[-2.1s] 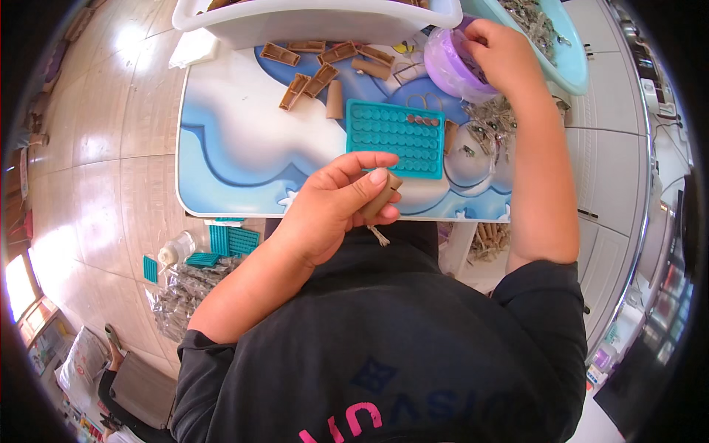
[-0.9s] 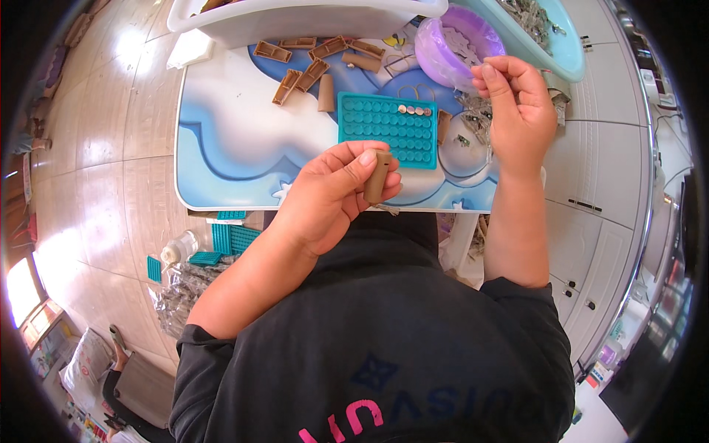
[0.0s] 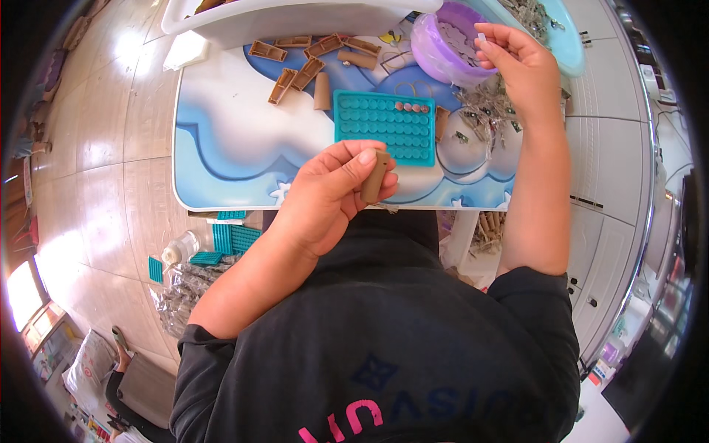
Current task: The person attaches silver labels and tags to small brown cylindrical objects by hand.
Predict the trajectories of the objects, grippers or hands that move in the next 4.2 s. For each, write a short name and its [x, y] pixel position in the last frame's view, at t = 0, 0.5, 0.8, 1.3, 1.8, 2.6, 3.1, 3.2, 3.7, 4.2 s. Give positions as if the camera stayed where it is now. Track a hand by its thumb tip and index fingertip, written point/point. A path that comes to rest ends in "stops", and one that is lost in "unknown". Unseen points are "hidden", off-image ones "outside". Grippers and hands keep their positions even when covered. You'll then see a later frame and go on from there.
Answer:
brown cork-shaped light with wire: [374, 177] [368, 172] [371, 173] [373, 177] [376, 180] [378, 179] [380, 183] [376, 184] [504, 208] hidden
brown hollow cork half-shell: [281, 85] [281, 85] [281, 85] [281, 85] [281, 85] [281, 85] [281, 85] [281, 85] [283, 69] [284, 55]
small white pull tab: [481, 39] [398, 149] [386, 159] [384, 164] [391, 168] [391, 168] [392, 169] [389, 172] [523, 204] hidden
left hand: [364, 149]/[381, 147] [352, 143]/[372, 143] [358, 147]/[381, 150] [368, 150]/[383, 151] [368, 152]/[381, 151] [372, 151]/[392, 155] [371, 154]/[388, 156] [369, 155]/[385, 156] [337, 88]/[327, 76] [298, 54]/[284, 46]
right hand: [483, 40]/[478, 29] [412, 154]/[416, 140] [401, 163]/[406, 157] [397, 174]/[400, 163] [402, 174]/[407, 166] [398, 174]/[405, 168] [398, 175]/[406, 169] [396, 179]/[405, 170] [520, 220]/[514, 189] [530, 223]/[535, 221]

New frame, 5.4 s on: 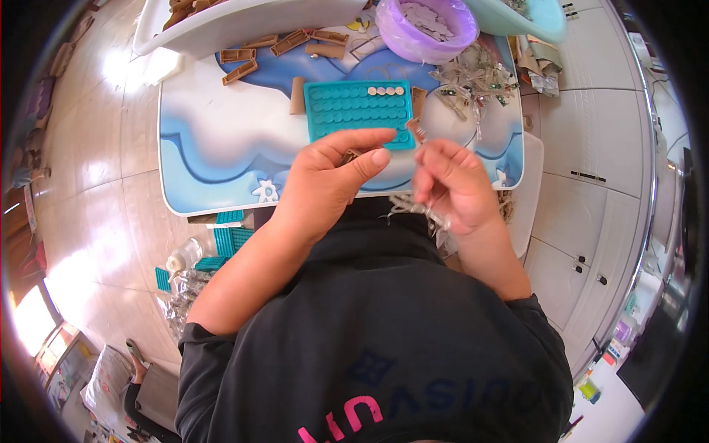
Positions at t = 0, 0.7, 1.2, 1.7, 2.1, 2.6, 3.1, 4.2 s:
brown hollow cork half-shell: [350, 157] [337, 166] [348, 179] [348, 172] [357, 175] [333, 147] [326, 149] [297, 130]
LED wire string with circuit board: [419, 206] [351, 226] [349, 233] [333, 244] [333, 236] [349, 222] [345, 217] [313, 181]
left hand: [384, 152]/[389, 139] [368, 159]/[372, 162] [355, 155]/[369, 163] [331, 141]/[363, 133] [347, 147]/[369, 139] [323, 135]/[333, 119] [311, 131]/[324, 115] [288, 119]/[303, 108]
right hand: [434, 150]/[420, 156] [387, 170]/[391, 158] [390, 162]/[394, 154] [364, 160]/[369, 153] [373, 154]/[375, 150] [334, 196]/[355, 180] [352, 181]/[352, 169] [328, 59]/[327, 51]

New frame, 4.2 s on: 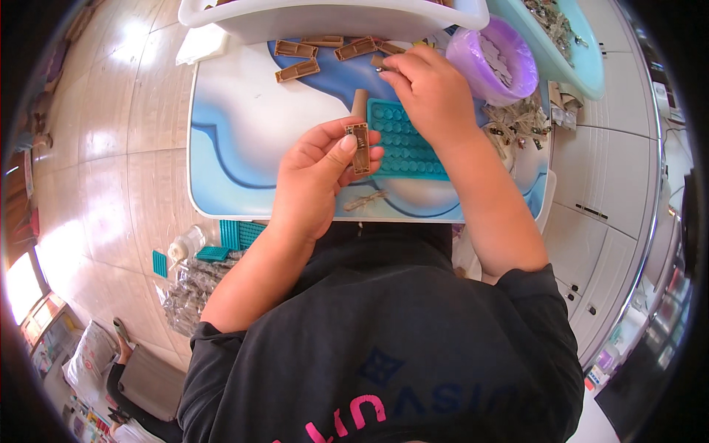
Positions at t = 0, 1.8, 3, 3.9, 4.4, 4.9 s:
silver button battery: [379, 69] [358, 131] stops
right hand: [391, 74]/[391, 66] [370, 137]/[376, 130] [431, 69]/[422, 54] [376, 134]/[376, 123] [447, 118]/[447, 107] [432, 125]/[439, 119]

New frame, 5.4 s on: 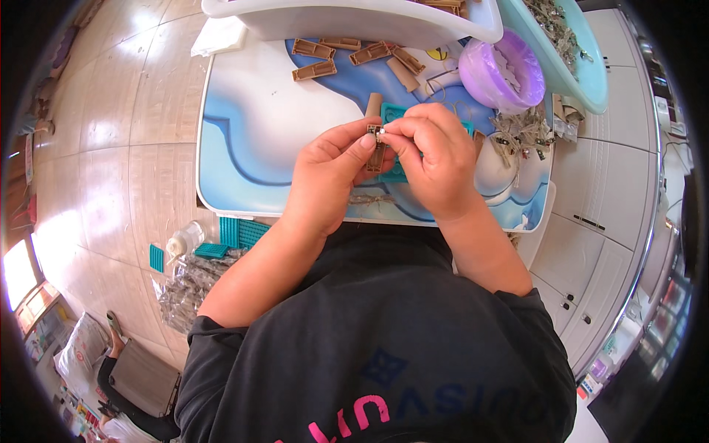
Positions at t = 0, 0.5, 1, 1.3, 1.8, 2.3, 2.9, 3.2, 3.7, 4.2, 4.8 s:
brown hollow cork half-shell: [374, 148] [369, 150] [384, 166] [399, 177] [424, 201] [404, 186] [409, 186] [407, 188] [416, 189] [444, 197] [435, 180]
brown slotted cork cover: [479, 144] [479, 144] [476, 144] [474, 159] [488, 171] [429, 191] [422, 195] [420, 197] [428, 197] [453, 200] [445, 185]
LED wire string with circuit board: [369, 199] [365, 202] [374, 222] [386, 233] [400, 251] [396, 238] [395, 239] [394, 240] hidden hidden [407, 241]
left hand: [368, 134]/[379, 123] [368, 133]/[378, 125] [383, 142]/[394, 140] [402, 155]/[410, 151] [429, 178]/[437, 179] [413, 163]/[418, 166] [396, 151]/[426, 162] [395, 151]/[425, 160] [431, 198]/[424, 148] [429, 204]/[423, 189] [419, 169]/[437, 186]
right hand: [387, 137]/[401, 131] [387, 151]/[387, 137] [479, 162]/[489, 129] [480, 163]/[489, 134] [485, 176]/[489, 165] [418, 202]/[433, 175] [408, 218]/[440, 168] [407, 219]/[438, 166] [428, 206]/[434, 164] [465, 202]/[459, 176] [462, 166]/[447, 166]

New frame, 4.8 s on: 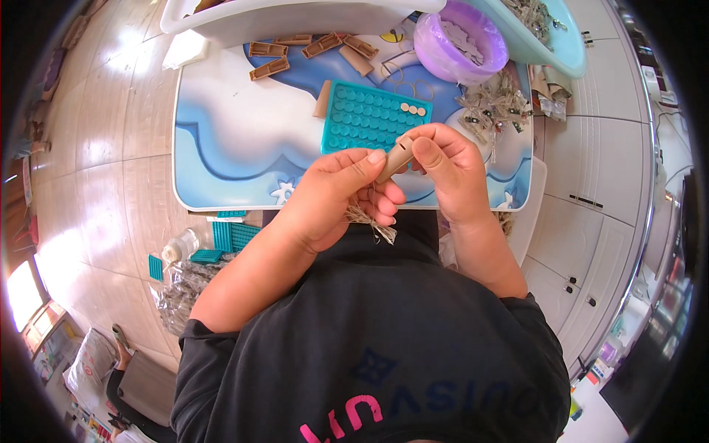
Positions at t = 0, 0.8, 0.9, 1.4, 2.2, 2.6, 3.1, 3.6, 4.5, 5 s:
brown hollow cork half-shell: [393, 159] [382, 184] [379, 183] [378, 180] [373, 173] [374, 174] [375, 173] [378, 175] [380, 181] [557, 206]
brown slotted cork cover: [395, 159] [385, 184] [381, 183] [380, 180] [375, 173] [377, 174] [378, 173] [380, 175] [382, 181] [557, 206]
LED wire string with circuit board: [371, 224] [358, 229] [357, 231] [359, 232] [358, 229] [360, 230] [368, 233] [370, 232] [356, 240] [532, 241]
small white pull tab: hidden hidden hidden [475, 40] [404, 141] [410, 152] [394, 163] [395, 164] [394, 169] hidden
left hand: [375, 149]/[399, 167] [385, 163]/[400, 157] [382, 162]/[397, 157] [377, 157]/[397, 154] [363, 146]/[392, 140] [369, 151]/[391, 145] [367, 147]/[392, 149] [371, 146]/[398, 147] [374, 149]/[396, 157] [283, 58]/[271, 54]
right hand: [417, 141]/[405, 144] [453, 41]/[449, 32] [454, 41]/[448, 32] [476, 29]/[468, 25] [409, 149]/[405, 135] [416, 157]/[420, 149] [404, 166]/[407, 158] [398, 167]/[404, 158] [396, 172]/[405, 152] [575, 207]/[562, 189]

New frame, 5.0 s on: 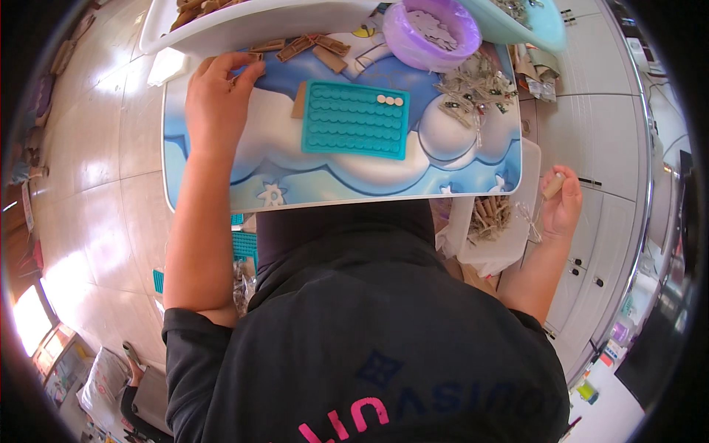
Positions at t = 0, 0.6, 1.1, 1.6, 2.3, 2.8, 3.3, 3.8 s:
brown hollow cork half-shell: [236, 75] [241, 95] [234, 98] [206, 110] [317, 160] [356, 179] [341, 187] [345, 192]
LED wire string with circuit board: hidden hidden hidden [447, 141] [458, 139] [359, 223] [337, 226] [337, 228]
tangle of LED wire strings: [476, 90] [476, 90] [499, 83] [488, 90] stops
left hand: [260, 64]/[250, 62] [258, 90]/[240, 81] [247, 93]/[231, 89] [219, 92]/[219, 85] [346, 139]/[349, 120] [386, 174]/[387, 173] [372, 185]/[373, 186] [373, 189]/[373, 198]
right hand: [571, 186]/[556, 168] [487, 128]/[495, 115] [532, 91]/[534, 80] [503, 135]/[503, 130] [507, 137]/[515, 133] [394, 168]/[400, 163] [390, 179]/[389, 173] [391, 178]/[390, 173]

